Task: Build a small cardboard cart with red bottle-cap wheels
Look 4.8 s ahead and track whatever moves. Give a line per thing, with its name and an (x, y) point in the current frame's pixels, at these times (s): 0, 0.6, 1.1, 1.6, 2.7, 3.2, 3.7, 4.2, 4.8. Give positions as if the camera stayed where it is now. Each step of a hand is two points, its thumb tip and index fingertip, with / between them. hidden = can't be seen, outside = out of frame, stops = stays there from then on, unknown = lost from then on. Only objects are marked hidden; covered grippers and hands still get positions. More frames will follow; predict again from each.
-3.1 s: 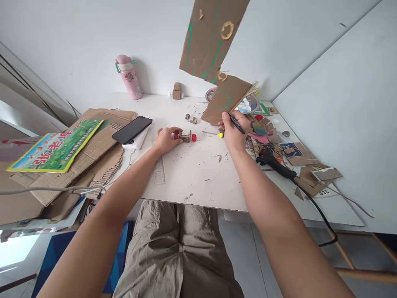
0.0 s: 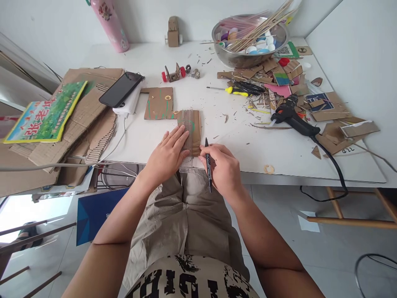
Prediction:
black pen: (208, 165) (208, 166) (208, 166) (208, 165) (208, 165) (209, 164) (223, 155) (220, 153) (222, 158)
right hand: (203, 153)/(197, 160) (202, 153)/(195, 162) (202, 152)/(197, 163) (202, 152)/(196, 162) (203, 152)/(196, 163) (202, 151)/(196, 162) (202, 139)/(193, 152) (198, 141)/(194, 150) (198, 144)/(194, 154)

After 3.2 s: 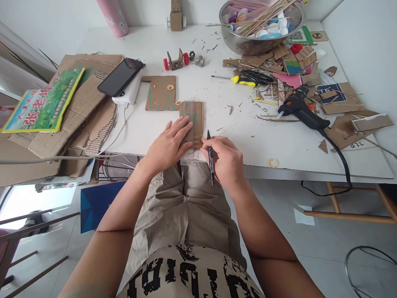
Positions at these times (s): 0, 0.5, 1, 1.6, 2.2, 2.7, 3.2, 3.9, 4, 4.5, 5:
black pen: (211, 157) (224, 148) (218, 146) (222, 151) (228, 160) (226, 133) (223, 125) (212, 86) (212, 85) (221, 79) (216, 98)
right hand: (204, 144)/(198, 155) (206, 130)/(195, 144) (201, 133)/(196, 142) (201, 136)/(196, 146) (203, 147)/(197, 158) (202, 126)/(203, 138) (199, 124)/(202, 135) (194, 102)/(201, 105) (196, 101)/(201, 104) (199, 79)/(203, 89) (216, 99)/(202, 96)

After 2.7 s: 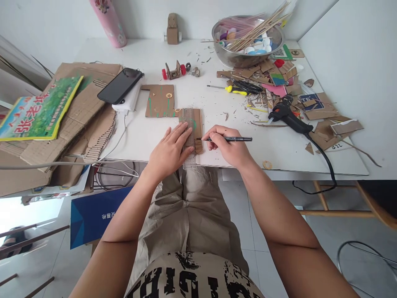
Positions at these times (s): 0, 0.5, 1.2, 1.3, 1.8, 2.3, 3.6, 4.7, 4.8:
cardboard piece with green marks: (176, 114) (176, 114) (176, 114) (176, 114) (176, 114) (176, 114) (179, 114) (166, 22) (159, 18)
black pen: (230, 139) (226, 132) (213, 96) (213, 95) (219, 90) (213, 106) (221, 100) stops
clear plastic ruler: (189, 137) (189, 137) (189, 136) (189, 137) (189, 137) (187, 135) (130, 133) stops
black-handled scissors: (247, 87) (247, 87) (247, 87) (247, 87) (247, 87) (247, 87) (247, 87) (243, 80) (241, 81)
left hand: (188, 147)/(191, 130) (188, 147)/(191, 130) (188, 147)/(191, 130) (190, 147)/(192, 130) (187, 147)/(191, 131) (193, 149)/(186, 126) (161, 146)/(159, 134) (186, 69)/(185, 71) (181, 63)/(182, 63)
right hand: (202, 132)/(202, 143) (198, 130)/(201, 140) (193, 109)/(200, 112) (194, 108)/(199, 111) (196, 89)/(200, 97) (212, 106)/(199, 103) (189, 126)/(185, 110) (226, 87)/(238, 85) (226, 94)/(234, 91)

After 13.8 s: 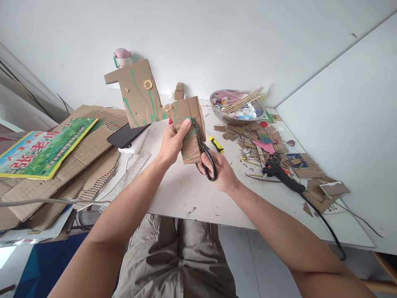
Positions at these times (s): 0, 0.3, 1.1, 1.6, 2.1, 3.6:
cardboard piece with green marks: (164, 112) (165, 123) (168, 125) (168, 126) (170, 127) (175, 129)
left hand: (189, 114)/(184, 125) (193, 118)/(187, 125) (195, 121)/(192, 125) (197, 122)/(195, 125) (199, 124)/(196, 127) (198, 124)/(194, 131)
right hand: (199, 153)/(204, 166) (199, 151)/(198, 165) (203, 151)/(198, 162) (201, 151)/(202, 164) (203, 151)/(198, 160) (204, 148)/(198, 159)

